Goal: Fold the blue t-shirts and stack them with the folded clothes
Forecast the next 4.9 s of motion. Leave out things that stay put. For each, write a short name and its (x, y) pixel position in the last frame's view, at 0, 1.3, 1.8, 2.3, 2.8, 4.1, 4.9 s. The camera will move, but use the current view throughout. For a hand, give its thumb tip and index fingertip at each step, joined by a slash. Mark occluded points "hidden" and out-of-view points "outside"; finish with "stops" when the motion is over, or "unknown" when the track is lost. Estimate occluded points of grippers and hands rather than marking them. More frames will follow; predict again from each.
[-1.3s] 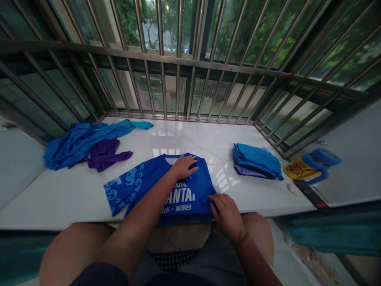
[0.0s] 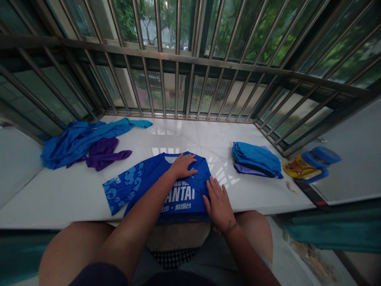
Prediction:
blue Yantai Marathon t-shirt: (177, 189) (174, 188) (176, 188) (179, 186) (182, 181) (183, 181) (179, 182)
left hand: (197, 172)/(197, 161) (149, 172)/(154, 163) (142, 168)/(143, 163) (149, 158)/(147, 158) (132, 162)/(119, 164) (137, 182)/(146, 176) (135, 180)/(141, 177)
right hand: (205, 195)/(206, 181) (195, 169)/(201, 160) (207, 161)/(208, 160) (208, 156)/(210, 157) (208, 145)/(207, 146) (147, 188)/(146, 185) (152, 150)/(155, 150)

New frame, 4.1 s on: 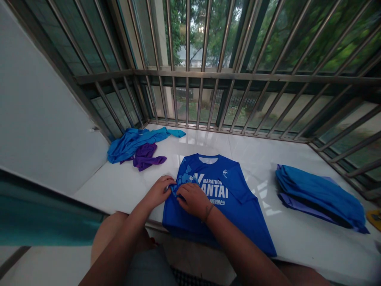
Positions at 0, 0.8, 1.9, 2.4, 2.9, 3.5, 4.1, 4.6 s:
blue Yantai Marathon t-shirt: (213, 199) (208, 198) (210, 198) (208, 197) stops
left hand: (169, 188)/(176, 184) (167, 186)/(172, 185) (186, 166)/(186, 159) (187, 165)/(186, 158) (188, 166)/(188, 159) (195, 175)/(198, 171) (196, 175)/(198, 168) (197, 176)/(198, 177)
right hand: (178, 197)/(177, 194) (183, 159)/(186, 159) (195, 181)/(197, 182) (196, 173)/(198, 175) (223, 183)/(224, 184) (236, 198)/(236, 200) (228, 194)/(229, 189) (217, 180)/(219, 181)

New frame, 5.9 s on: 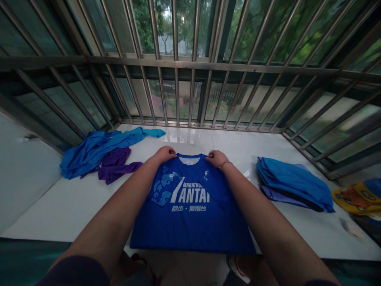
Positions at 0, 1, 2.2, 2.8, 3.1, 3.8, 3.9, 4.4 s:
blue Yantai Marathon t-shirt: (190, 203) (191, 215) (195, 208) (193, 212) (194, 214) stops
right hand: (207, 158)/(210, 156) (229, 230)/(228, 227) (225, 169)/(226, 169) (243, 181)/(243, 180) (241, 224)/(236, 220) (251, 232)/(241, 223) (256, 241)/(252, 232) (249, 256)/(253, 260)

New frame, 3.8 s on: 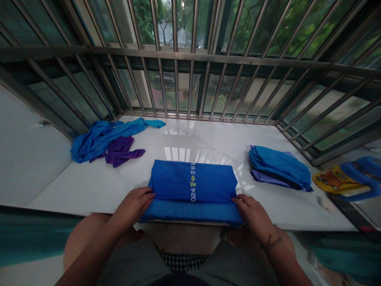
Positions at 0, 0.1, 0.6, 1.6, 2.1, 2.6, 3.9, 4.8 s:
blue Yantai Marathon t-shirt: (193, 191) (193, 190) (194, 192) (193, 202) (192, 191) (205, 191) (191, 188) (190, 187)
left hand: (152, 198)/(156, 197) (145, 205)/(146, 204) (146, 217)/(141, 227) (140, 210)/(142, 214) (161, 212)/(165, 204) (174, 232)/(176, 206) (167, 183)/(170, 184) (178, 164)/(175, 168)
right hand: (240, 206)/(232, 199) (243, 212)/(241, 205) (237, 223)/(240, 227) unknown

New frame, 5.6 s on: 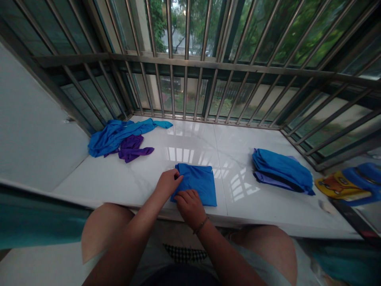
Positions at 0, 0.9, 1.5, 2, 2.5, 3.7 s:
blue Yantai Marathon t-shirt: (195, 184) (193, 183) (194, 189) (203, 194) (281, 135) (286, 168)
left hand: (181, 176)/(178, 179) (190, 179)/(190, 171) (182, 208)/(189, 193) unknown
right hand: (177, 199)/(175, 200) (192, 189)/(193, 181) (195, 209)/(200, 189) (226, 209)/(213, 201) unknown

